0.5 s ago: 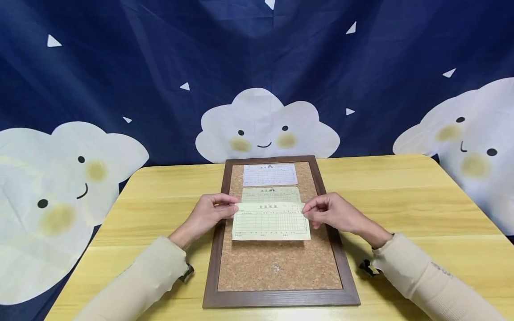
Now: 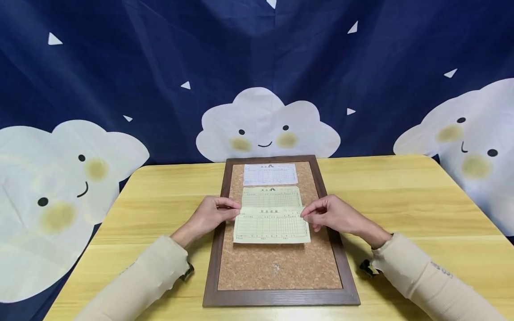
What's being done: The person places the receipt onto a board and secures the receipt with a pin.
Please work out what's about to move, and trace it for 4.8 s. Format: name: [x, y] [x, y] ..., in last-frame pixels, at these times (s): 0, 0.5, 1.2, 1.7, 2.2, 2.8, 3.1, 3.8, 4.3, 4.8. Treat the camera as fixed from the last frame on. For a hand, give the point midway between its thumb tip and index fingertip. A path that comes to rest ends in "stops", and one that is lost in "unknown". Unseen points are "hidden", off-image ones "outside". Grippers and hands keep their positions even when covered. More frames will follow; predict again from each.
pale green receipt: [271, 225] [272, 228] [273, 230] [273, 232] stops
left hand: [238, 212] [239, 216] [240, 219] [241, 221] [241, 223] stops
right hand: [304, 220] [304, 222] [303, 225] [303, 227] [302, 230] stops

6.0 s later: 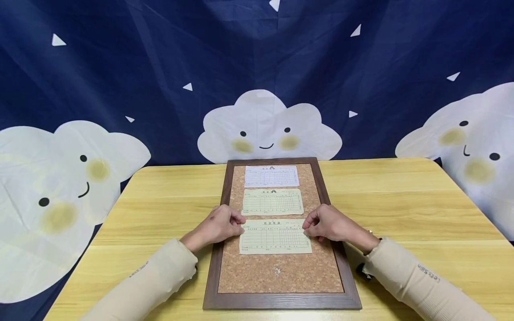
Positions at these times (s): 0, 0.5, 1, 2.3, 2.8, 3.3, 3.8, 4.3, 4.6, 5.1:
right hand: [304, 235] [307, 235] [309, 235] [333, 225] [346, 222] [359, 220] [369, 224] [372, 233] stops

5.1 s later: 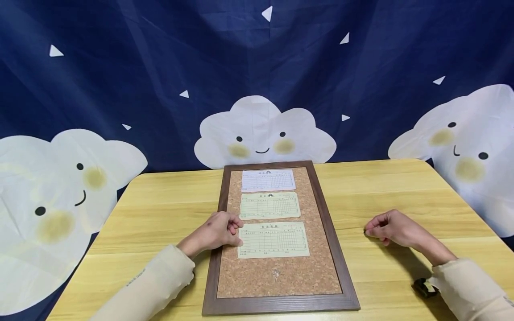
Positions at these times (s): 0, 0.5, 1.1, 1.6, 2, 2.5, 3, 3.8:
metal thumbtack: [365, 233] [366, 232] [364, 232] [364, 231] [363, 226] [356, 227] [350, 224] [340, 218]
right hand: [367, 236] [369, 237] [365, 237] [367, 236] [365, 232] [358, 230] [352, 226] [342, 220]

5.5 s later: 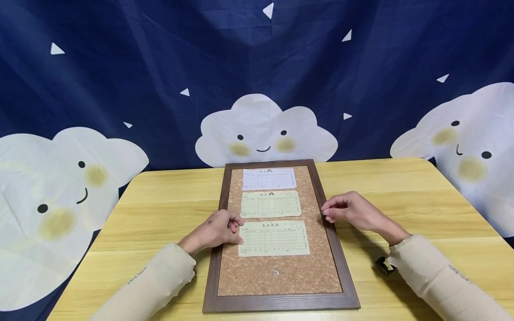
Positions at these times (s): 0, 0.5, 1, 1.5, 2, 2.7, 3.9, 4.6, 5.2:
metal thumbtack: [322, 213] [318, 211] [313, 211] [303, 213] [296, 213] [285, 215] [272, 215] [268, 221] [268, 222]
right hand: [324, 214] [319, 213] [314, 212] [305, 215] [298, 215] [286, 217] [272, 216] [269, 221] [268, 223]

